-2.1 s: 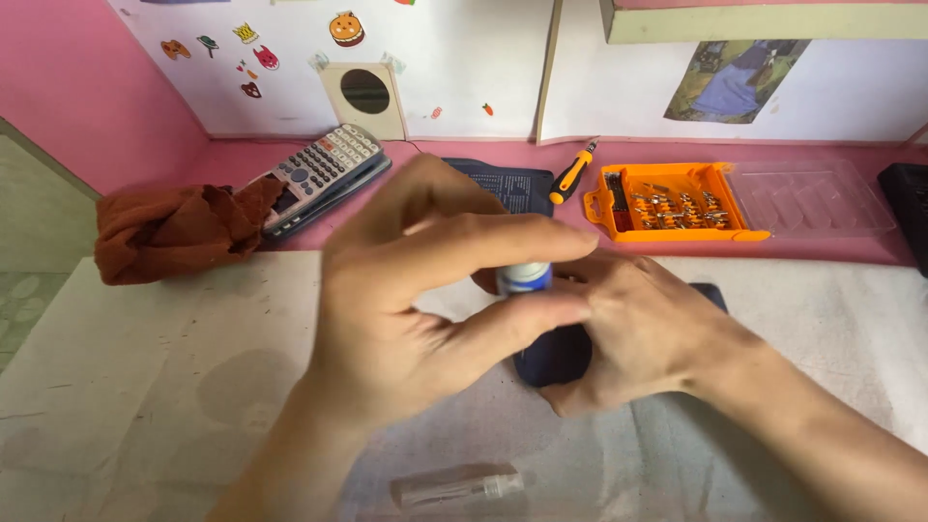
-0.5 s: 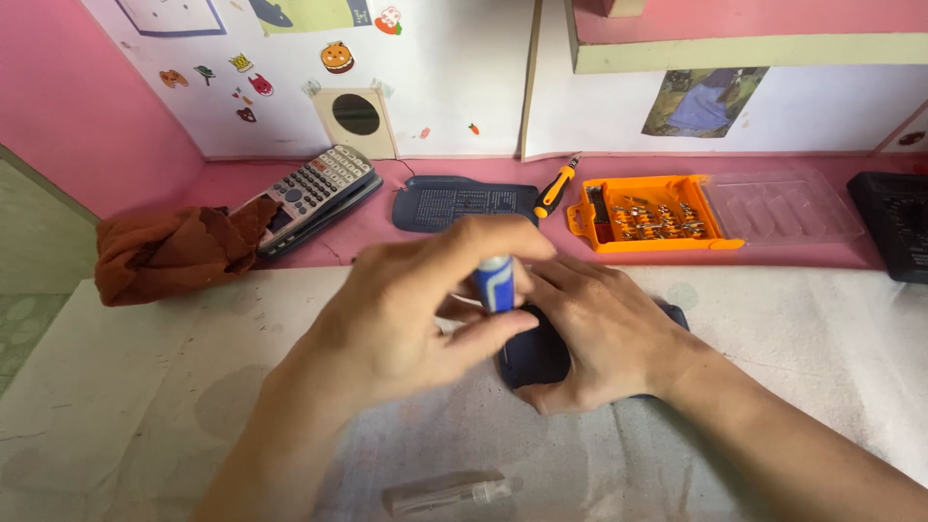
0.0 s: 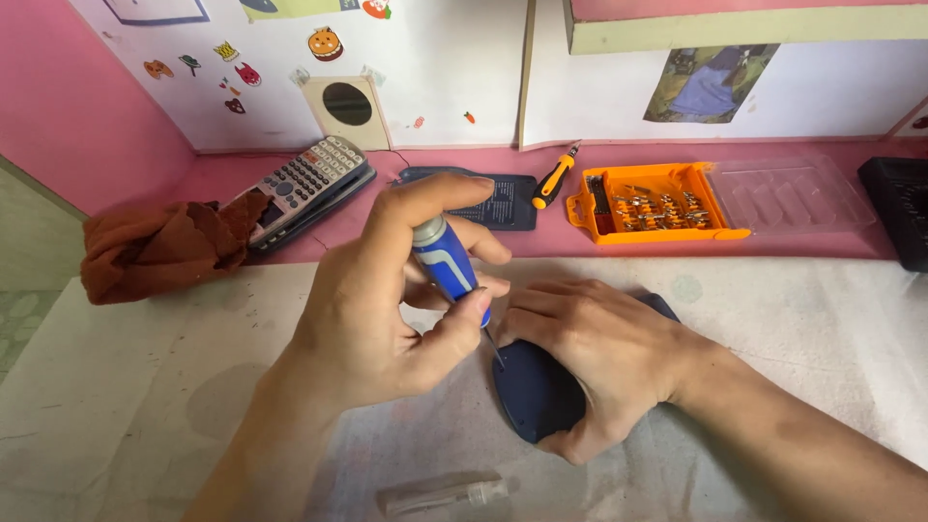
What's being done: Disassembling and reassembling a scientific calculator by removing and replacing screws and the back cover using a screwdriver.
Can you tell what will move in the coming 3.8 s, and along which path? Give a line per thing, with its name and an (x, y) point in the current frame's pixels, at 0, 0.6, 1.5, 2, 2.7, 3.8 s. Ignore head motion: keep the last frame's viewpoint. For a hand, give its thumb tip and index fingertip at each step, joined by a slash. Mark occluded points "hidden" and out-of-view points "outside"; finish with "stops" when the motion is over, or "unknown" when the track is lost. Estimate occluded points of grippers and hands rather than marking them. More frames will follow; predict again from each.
blue-handled screwdriver: (463, 291) (458, 288) (491, 289) (479, 289) (426, 301) (375, 342)
silver Casio calculator with navy back: (557, 380) (554, 379) (556, 382) (557, 380) (632, 337) (495, 409)
left hand: (481, 294)/(480, 199) (480, 289)/(473, 200) (545, 303)/(529, 211) (516, 302)/(518, 239) (495, 265)/(508, 236) (415, 422)/(477, 351)
right hand: (549, 442)/(507, 353) (548, 443)/(501, 350) (548, 442)/(513, 355) (550, 442)/(505, 349) (551, 305)/(552, 239) (650, 434)/(587, 379)

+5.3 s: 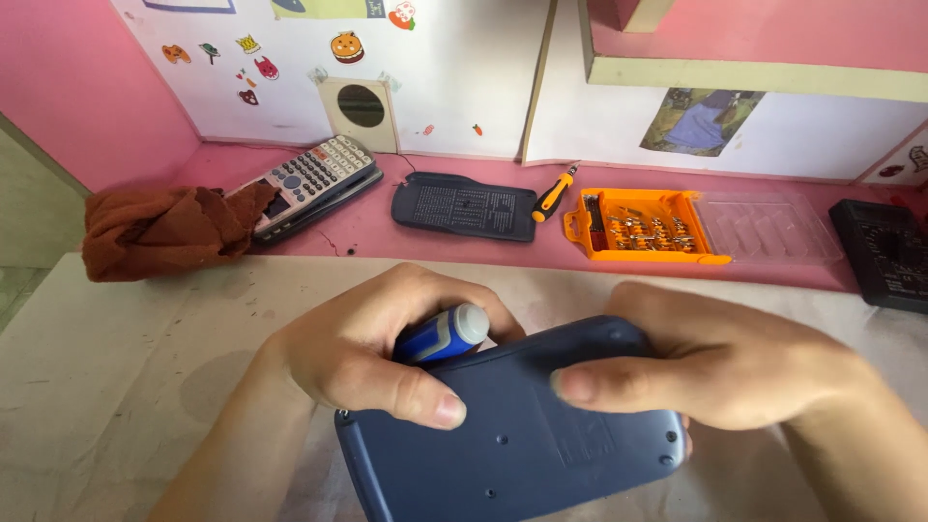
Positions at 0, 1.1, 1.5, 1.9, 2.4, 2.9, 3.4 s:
blue-handled screwdriver: (423, 342) (359, 281) (384, 299) (435, 298) (474, 280) (487, 286) (435, 361)
silver Casio calculator with navy back: (515, 428) (493, 287) (498, 286) (515, 280) (530, 272) (535, 267) (520, 266)
left hand: (454, 411)/(513, 372) (399, 276)/(314, 200) (460, 299)/(388, 228) (502, 311)/(459, 237) (504, 291)/(502, 272) (484, 303)/(518, 262) (435, 384)/(419, 345)
right hand: (564, 389)/(648, 397) (500, 305)/(493, 326) (494, 308)/(497, 336) (496, 300)/(499, 325) (505, 280)/(502, 293) (510, 280)/(502, 289) (526, 280)/(505, 282)

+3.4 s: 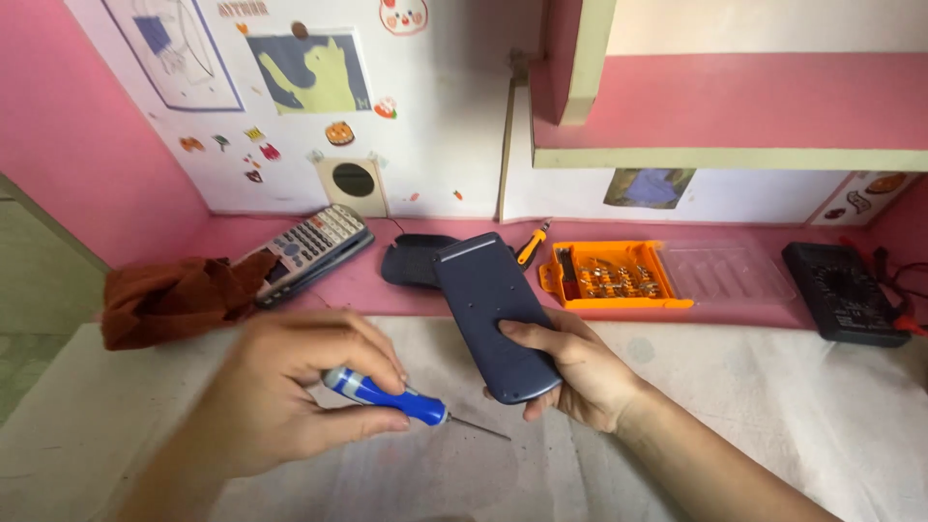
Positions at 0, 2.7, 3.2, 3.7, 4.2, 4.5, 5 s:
blue-handled screwdriver: (412, 405) (375, 416) stops
silver Casio calculator with navy back: (497, 316) (574, 424) (564, 404) (558, 407) (555, 401) (553, 406) (578, 404)
left hand: (415, 426)/(400, 392) (613, 427)/(603, 357) unknown
right hand: (501, 329)/(486, 331) (611, 396)/(581, 335) (595, 377)/(556, 331) (581, 472)/(548, 328) (575, 454)/(551, 330) (570, 465)/(543, 338) (637, 335)/(536, 357)

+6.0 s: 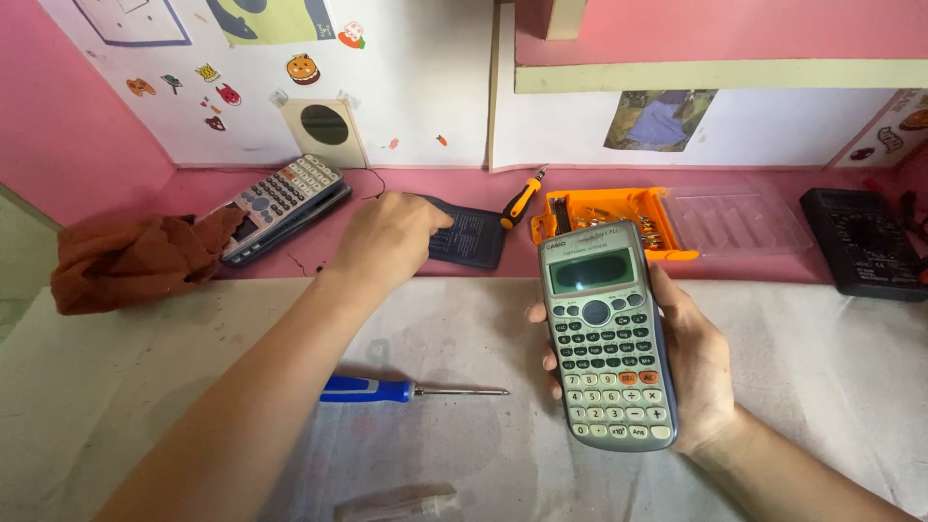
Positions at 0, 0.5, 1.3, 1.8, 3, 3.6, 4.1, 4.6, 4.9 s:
silver Casio calculator with navy back: (606, 336) (583, 394) (560, 431) (563, 424) (547, 410) stops
left hand: (402, 234)/(450, 225) (408, 237)/(426, 241) (457, 342)/(429, 290) (518, 426)/(511, 373) (518, 399)/(504, 384) (524, 392)/(503, 373) (505, 373)/(508, 360) stops
right hand: (650, 263)/(550, 279) (572, 355)/(570, 306) (570, 409)/(583, 338) (608, 359)/(583, 324) (592, 351)/(564, 324) (588, 342)/(558, 324) (578, 336)/(552, 329) (573, 330)/(552, 328) (571, 330)/(552, 329)

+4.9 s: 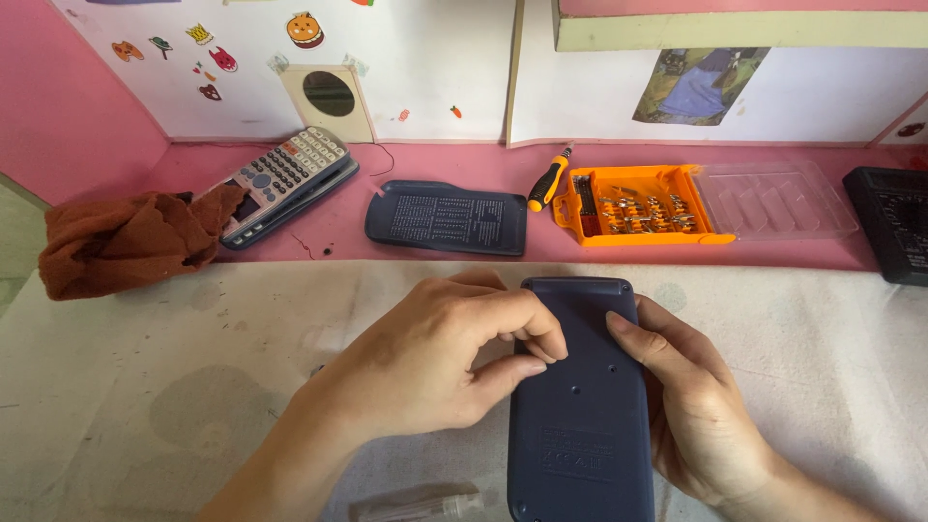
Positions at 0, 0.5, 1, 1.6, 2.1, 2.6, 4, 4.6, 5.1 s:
silver Casio calculator with navy back: (579, 399) (581, 395) (583, 395) (581, 398) (583, 395) (587, 397) hidden (632, 395) (647, 333)
left hand: (542, 362)/(551, 356) (558, 358)/(547, 352) (558, 364)/(573, 348) (555, 352)/(564, 345) (567, 359)/(566, 343) (564, 355)/(572, 340) (582, 377)/(562, 368) (560, 353)/(554, 349) (599, 359)/(565, 346)
right hand: (610, 319)/(587, 318) (618, 318)/(593, 310) (617, 316)/(589, 304) (617, 319)/(591, 315) (620, 318)/(589, 303) (620, 320)/(585, 299) unknown

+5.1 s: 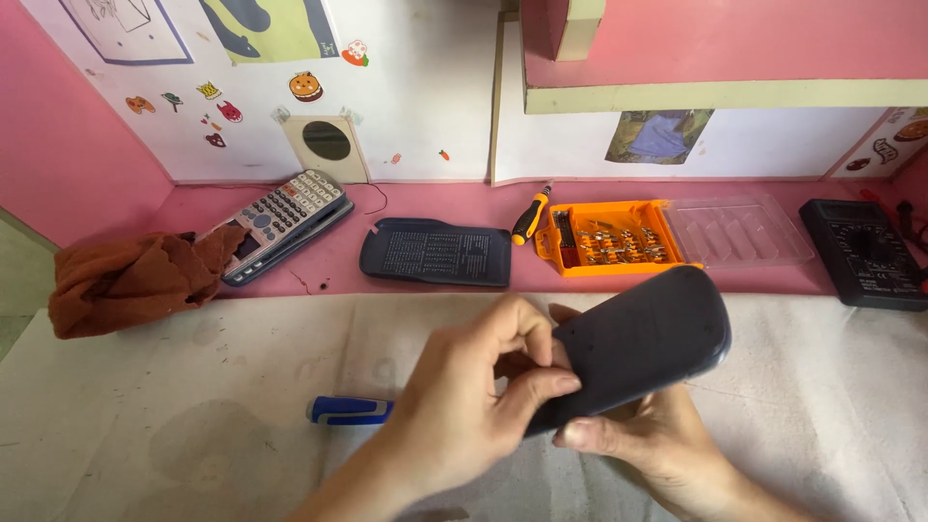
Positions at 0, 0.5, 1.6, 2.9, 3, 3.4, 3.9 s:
silver Casio calculator with navy back: (616, 352) (601, 412) (584, 389) stops
left hand: (569, 376)/(539, 364) (580, 380)/(551, 416) (585, 386)/(555, 396) (589, 404)/(549, 382) (587, 406)/(555, 378) (581, 385)/(547, 395) (583, 391)/(543, 392)
right hand: (569, 432)/(561, 334) (639, 379)/(554, 413) (613, 404)/(541, 384) (613, 389)/(528, 377) (614, 388)/(528, 373) (605, 390)/(528, 380) (614, 386)/(525, 374)

